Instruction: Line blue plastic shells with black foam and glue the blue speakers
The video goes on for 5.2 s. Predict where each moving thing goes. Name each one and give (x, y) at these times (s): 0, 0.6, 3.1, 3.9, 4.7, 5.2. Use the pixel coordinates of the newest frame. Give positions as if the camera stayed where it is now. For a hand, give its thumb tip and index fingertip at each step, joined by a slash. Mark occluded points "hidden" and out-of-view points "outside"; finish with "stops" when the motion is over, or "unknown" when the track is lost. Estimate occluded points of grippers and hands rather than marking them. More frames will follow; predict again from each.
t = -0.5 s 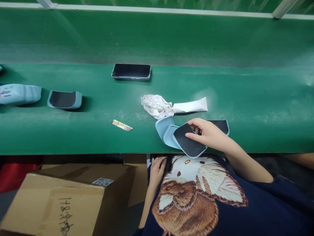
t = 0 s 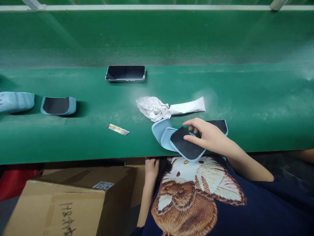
bunch of black foam sheets: (154, 167) (148, 172) (138, 162) (163, 162) (138, 182) (121, 162)
stack of blue plastic shells: (169, 140) (169, 140) hidden (172, 178) (156, 188) outside

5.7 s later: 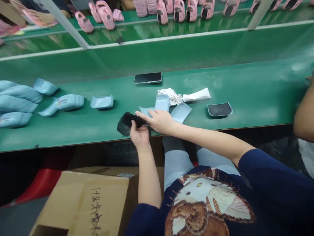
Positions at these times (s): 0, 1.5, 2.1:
bunch of black foam sheets: (130, 123) (171, 157) (207, 149)
stack of blue plastic shells: (150, 113) (161, 114) hidden
left hand: (133, 122)/(132, 115) (168, 148)/(169, 146) (209, 149)/(202, 144)
right hand: (151, 121)/(138, 114) (213, 157)/(213, 154) (190, 191)/(191, 187)

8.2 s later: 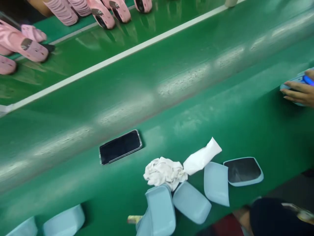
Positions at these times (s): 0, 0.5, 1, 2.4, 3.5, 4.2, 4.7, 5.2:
bunch of black foam sheets: hidden hidden outside (222, 235) outside outside (214, 231) (217, 229)
curved blue plastic shell: (216, 183) (216, 183) (216, 183) (216, 183) (230, 198) (229, 196) (229, 195) (232, 197)
black foam liner: hidden hidden hidden (251, 221) (227, 193) (226, 192) (227, 192) (229, 193)

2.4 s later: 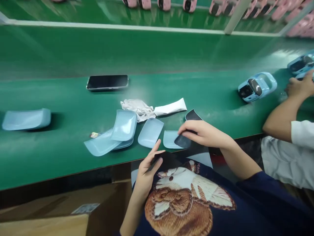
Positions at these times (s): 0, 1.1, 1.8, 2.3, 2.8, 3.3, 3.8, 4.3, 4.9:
right hand: (183, 134)/(178, 136) (181, 147)/(173, 144) (177, 150)/(168, 146) (178, 150)/(171, 148) (177, 151)/(172, 149) (176, 152)/(169, 145) (178, 151)/(174, 150) (180, 148)/(174, 148) (181, 149)/(175, 148)

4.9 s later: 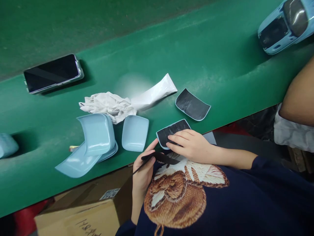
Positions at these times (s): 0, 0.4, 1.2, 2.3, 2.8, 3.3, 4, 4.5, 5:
bunch of black foam sheets: (155, 157) (155, 158) (154, 159) (139, 178) (127, 182) (128, 182) (132, 176) (153, 164) (169, 160)
curved blue plastic shell: (174, 134) (174, 134) (174, 138) (194, 105) stops
curved blue plastic shell: (135, 133) (135, 133) (135, 133) (140, 133) (139, 128) (143, 128) (178, 125) (178, 132) (179, 129)
black foam liner: (174, 133) (174, 133) (173, 137) (194, 105) stops
left hand: (155, 156)/(154, 152) (155, 156)/(153, 153) (153, 158)/(152, 152) (136, 176)/(134, 164) (131, 177)/(134, 163) (131, 176)/(129, 165) (137, 171)/(136, 158) (153, 163)/(144, 146) (163, 163)/(161, 149)
right hand: (175, 146)/(168, 144) (175, 148)/(168, 146) (175, 145)/(161, 128) (146, 135)/(139, 131) (158, 141)/(146, 142) (142, 142)/(147, 140) (175, 143)/(167, 141) (168, 156)/(160, 143) (180, 146)/(180, 151)

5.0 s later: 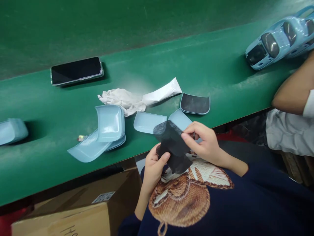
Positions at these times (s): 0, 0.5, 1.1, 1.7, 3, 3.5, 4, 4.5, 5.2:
bunch of black foam sheets: (173, 152) (172, 153) (173, 149) (175, 146) (176, 145) (176, 144) (178, 144) (178, 147) (175, 149)
curved blue plastic shell: (183, 123) (183, 123) (183, 123) (183, 125) (184, 126) (185, 126) (186, 125) (187, 129) (194, 106)
black foam liner: (170, 134) (184, 124) (183, 122) (183, 124) (183, 126) (184, 126) (185, 125) (185, 129) (194, 105)
left hand: (168, 153)/(166, 144) (167, 146)/(165, 143) (169, 143)/(171, 140) (173, 144)/(176, 140) (174, 143)/(177, 139) (174, 143)/(177, 139) (174, 142)/(177, 139) (175, 145)/(178, 141) (172, 145)/(173, 140)
right hand: (185, 134)/(185, 139) (190, 120)/(193, 125) (185, 124)/(186, 123) (182, 136)/(174, 129) (184, 135)/(172, 127) (182, 134)/(172, 126) (200, 131)/(205, 109) (185, 137)/(176, 120) (196, 114)/(183, 90)

